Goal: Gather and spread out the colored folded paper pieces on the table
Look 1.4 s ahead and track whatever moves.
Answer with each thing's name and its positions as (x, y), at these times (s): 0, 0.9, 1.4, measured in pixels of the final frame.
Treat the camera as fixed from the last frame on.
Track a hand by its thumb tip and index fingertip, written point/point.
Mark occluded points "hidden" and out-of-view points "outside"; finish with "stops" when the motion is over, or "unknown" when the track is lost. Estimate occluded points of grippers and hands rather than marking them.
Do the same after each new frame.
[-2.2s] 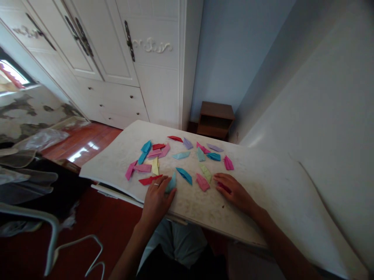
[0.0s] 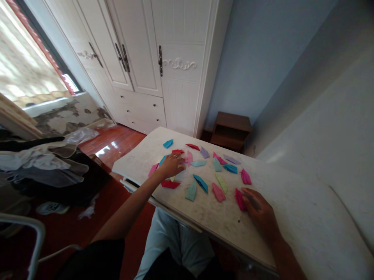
left hand: (184, 167)/(186, 161) (164, 170)/(159, 159) (161, 174)/(163, 165)

